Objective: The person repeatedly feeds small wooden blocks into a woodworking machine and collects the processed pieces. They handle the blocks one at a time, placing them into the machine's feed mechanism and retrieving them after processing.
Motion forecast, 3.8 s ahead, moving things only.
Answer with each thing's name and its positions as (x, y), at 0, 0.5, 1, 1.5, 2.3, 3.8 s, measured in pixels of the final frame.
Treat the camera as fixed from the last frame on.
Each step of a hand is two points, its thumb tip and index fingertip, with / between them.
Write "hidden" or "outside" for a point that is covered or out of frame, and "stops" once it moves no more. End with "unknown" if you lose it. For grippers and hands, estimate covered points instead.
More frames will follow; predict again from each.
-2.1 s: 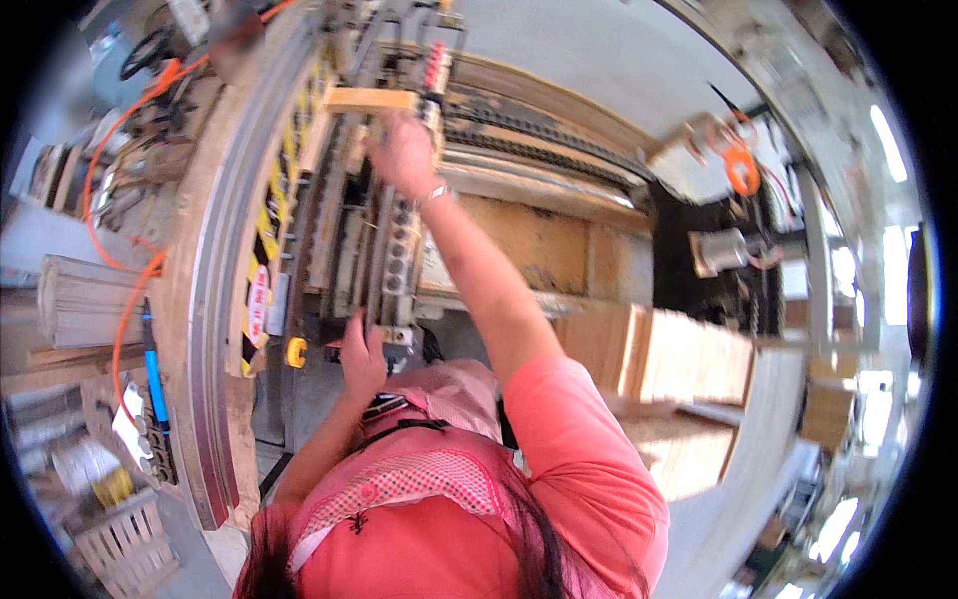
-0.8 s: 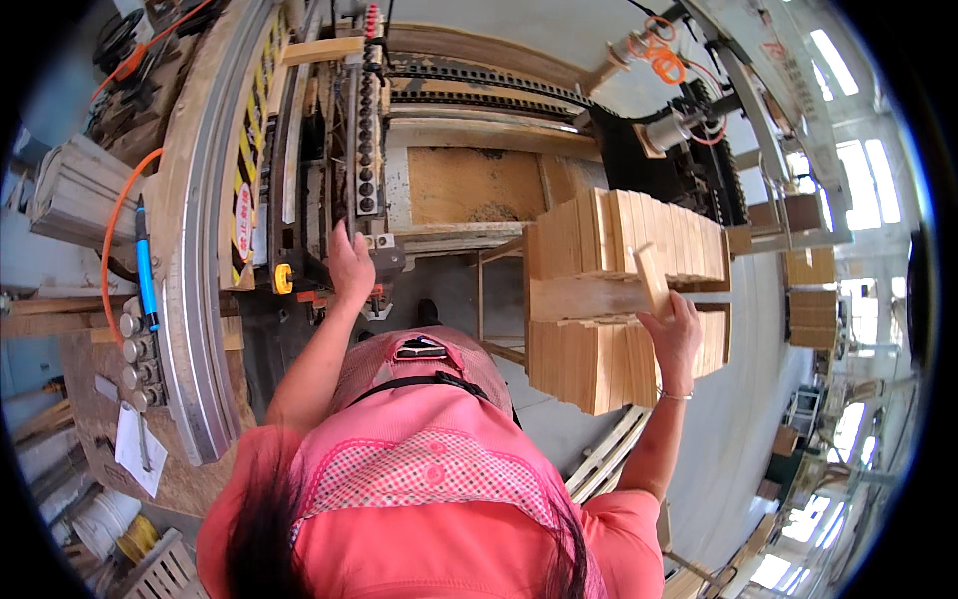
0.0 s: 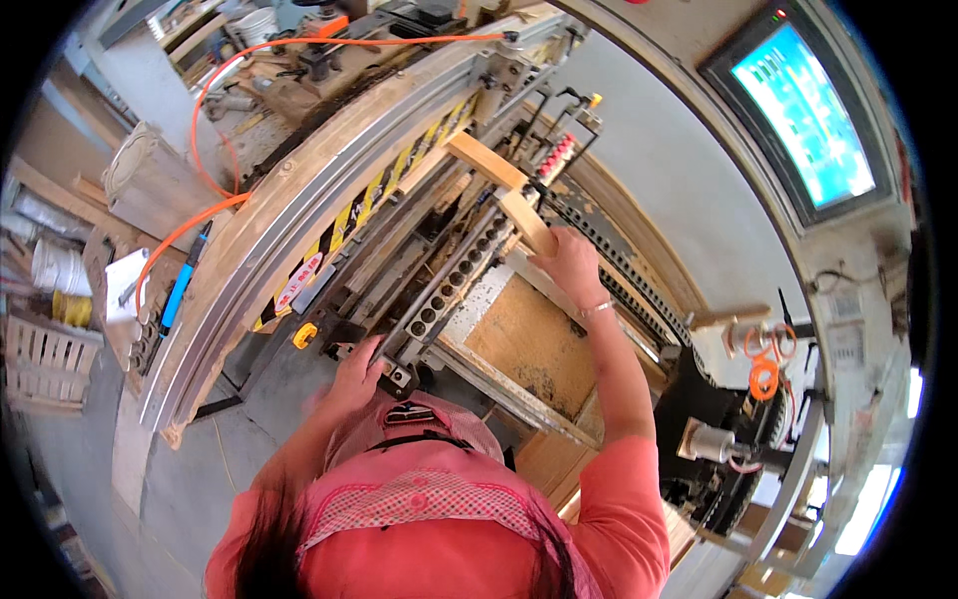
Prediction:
small wooden block: (485, 160) (485, 160) (473, 153) (414, 292) (402, 311) (401, 310)
small wooden block: (528, 223) (481, 159) (487, 157) (453, 281) (485, 155) (474, 157)
left hand: (382, 362)/(380, 338) (398, 341)/(393, 323) (418, 325)/(415, 303) (438, 311)/(441, 288) (419, 323)/(404, 299) (413, 326)/(401, 301)
right hand: (535, 257)/(553, 237) (492, 180)/(506, 167) (499, 178)/(508, 162) (469, 317)/(478, 292) (502, 180)/(515, 165) (481, 177)/(500, 169)

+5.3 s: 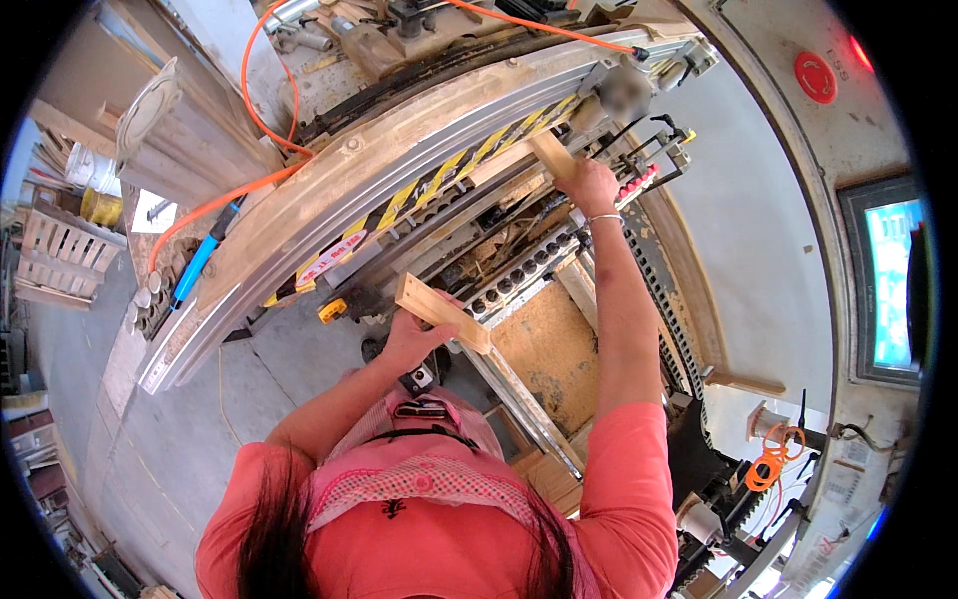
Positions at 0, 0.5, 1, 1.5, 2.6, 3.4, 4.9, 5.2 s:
small wooden block: (443, 313) (443, 315) (443, 314) (441, 314) (269, 329) (291, 239) hidden hidden
small wooden block: (557, 160) (557, 161) (558, 158) (554, 159) (578, 173) hidden (557, 157) (566, 158)
left hand: (455, 329)/(449, 299) (455, 329)/(449, 299) (456, 332)/(449, 298) (454, 331)/(448, 301) (261, 343)/(263, 327) (282, 239)/(281, 235) (418, 349)/(422, 330) (418, 350)/(422, 331)
right hand: (558, 183)/(578, 177) (558, 182)/(577, 175) (557, 181)/(577, 175) (555, 178)/(574, 174) (581, 192)/(603, 175) (578, 385)/(589, 373) (562, 183)/(581, 178) (574, 180)/(590, 176)

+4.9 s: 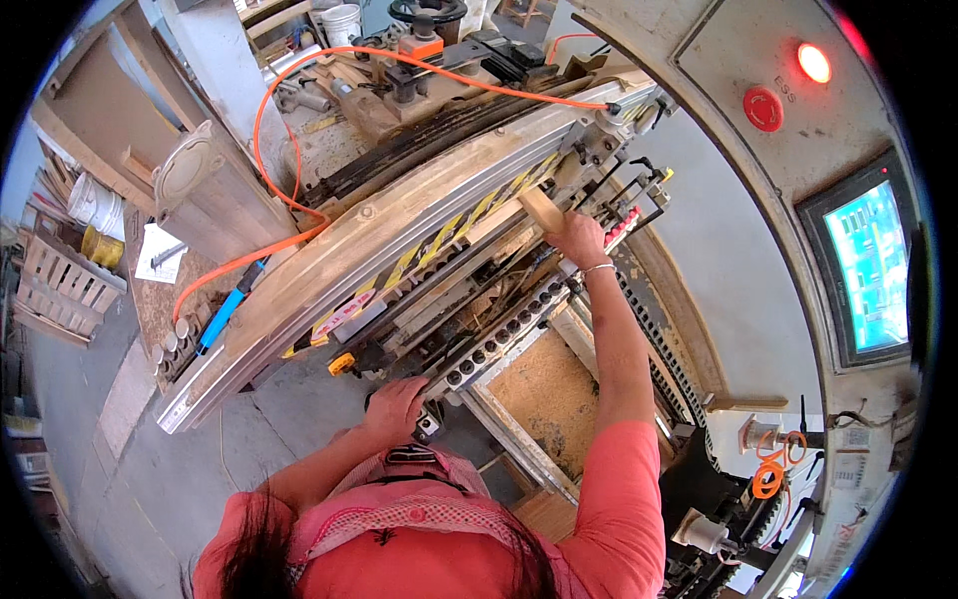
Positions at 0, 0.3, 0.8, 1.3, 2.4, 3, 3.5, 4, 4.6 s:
small wooden block: (543, 211) (552, 212) (552, 210) (552, 210) (550, 209) (553, 209) (548, 206) (550, 207) (565, 220)
left hand: (422, 399)/(425, 381) (422, 399)/(425, 382) (421, 400)/(426, 381) (420, 400)/(423, 382) (419, 402)/(422, 384) (420, 401)/(426, 381) (420, 397)/(423, 380) (419, 397)/(422, 379) (426, 377)/(434, 358)
right hand: (549, 236)/(567, 229) (560, 232)/(575, 227) (554, 231)/(574, 225) (554, 229)/(572, 223) (552, 231)/(572, 228) (555, 228)/(573, 226) (551, 225)/(570, 222) (549, 224)/(568, 221) (485, 503)/(498, 503)

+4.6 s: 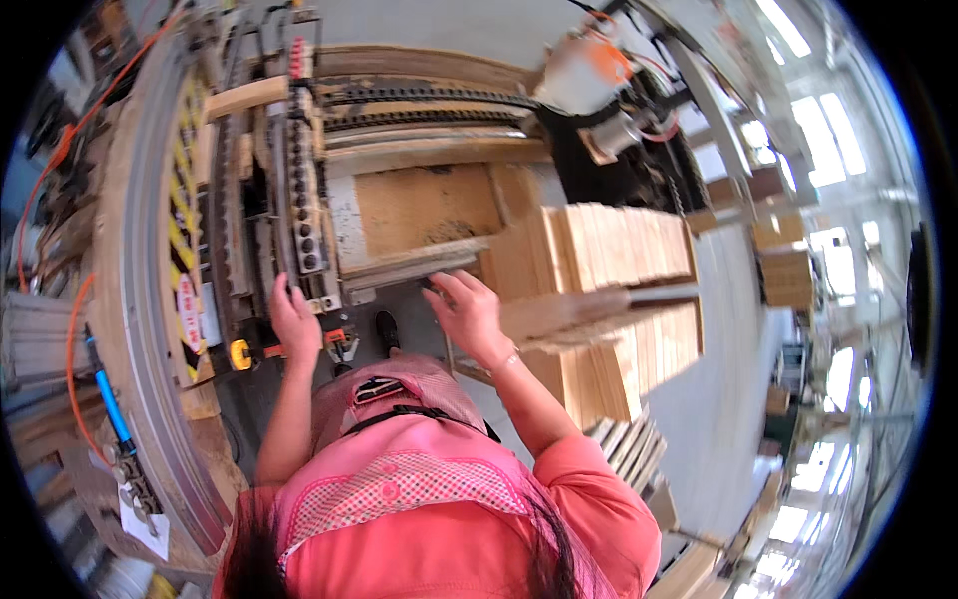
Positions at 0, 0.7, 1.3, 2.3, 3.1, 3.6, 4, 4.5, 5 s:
small wooden block: (247, 97) (247, 97) (247, 97) (247, 97) (237, 107) (268, 234) (281, 254) (286, 272) (285, 273)
small wooden block: hidden (623, 372) (356, 291) (307, 164) (256, 101) (295, 215) (258, 154) (241, 107) (238, 108)
left hand: (294, 289)/(283, 274) (291, 283)/(279, 268) (290, 339)/(268, 319) (304, 285)/(280, 265) (294, 257)/(269, 246) (298, 229)/(286, 221) (286, 247)/(272, 243) (294, 270)/(275, 266) (292, 272)/(274, 267)
right hand: (432, 293)/(438, 280) (614, 398)/(631, 393) (378, 279)/(360, 319) (334, 176)/(330, 145) (282, 105)/(280, 88) (329, 239)/(322, 208) (296, 167)/(298, 148) (261, 114)/(266, 97) (258, 115)/(263, 96)

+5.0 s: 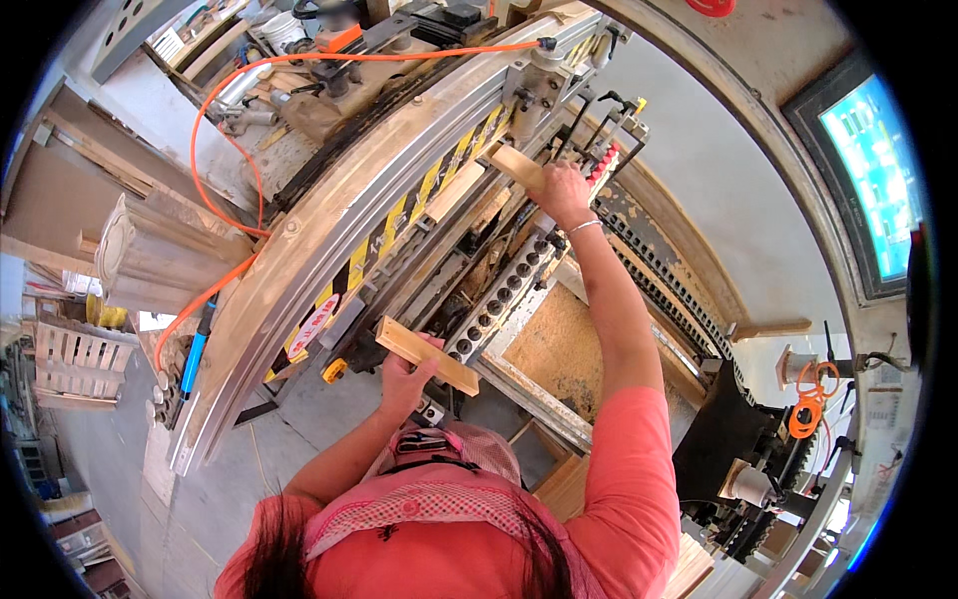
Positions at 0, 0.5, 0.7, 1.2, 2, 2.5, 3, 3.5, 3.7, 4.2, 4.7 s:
small wooden block: (428, 356) (428, 356) (428, 356) (428, 355) (425, 358) (370, 405) (246, 385) (270, 312) (269, 312) (259, 315) (254, 317)
small wooden block: (519, 168) (517, 166) (513, 163) (512, 162) (512, 161) (520, 156) (539, 160) hidden hidden hidden hidden
left hand: (434, 359)/(426, 337) (432, 360)/(424, 336) (433, 362)/(425, 337) (443, 362)/(433, 338) (447, 365)/(437, 340) (400, 392)/(391, 369) (271, 378)/(276, 375) (284, 310)/(287, 305) (285, 311)/(287, 305) (278, 310)/(279, 305) (280, 300)/(261, 283)
right hand: (530, 193)/(548, 178) (527, 190)/(545, 178) (521, 186)/(542, 176) (516, 182)/(535, 170) (519, 184)/(536, 170) (523, 181)/(543, 165) (544, 169)/(554, 146) (577, 357)/(592, 342) (577, 384)/(592, 372) (574, 404)/(585, 394) (540, 431)/(543, 423)

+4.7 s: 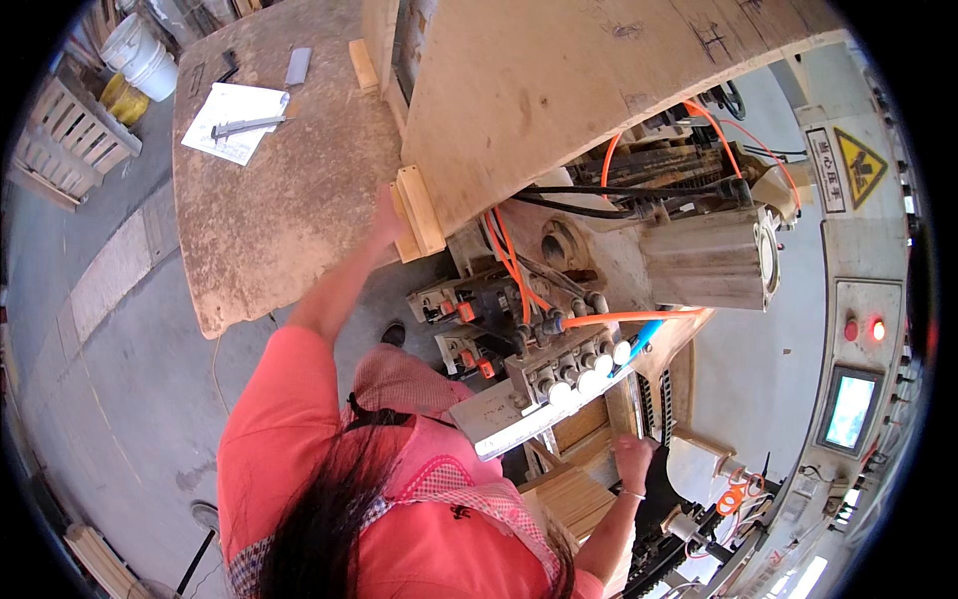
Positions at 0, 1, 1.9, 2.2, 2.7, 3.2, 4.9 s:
left hand: (401, 213)/(388, 182) (395, 186)/(409, 177) (391, 199)/(395, 191) (429, 307)/(434, 298) (560, 393)/(565, 371) stops
right hand: (616, 444)/(616, 439) (416, 280)/(421, 272) (432, 343)/(431, 330) (533, 411)/(530, 395) (686, 288)/(699, 281) (673, 279)/(680, 278) (671, 274)/(680, 273)

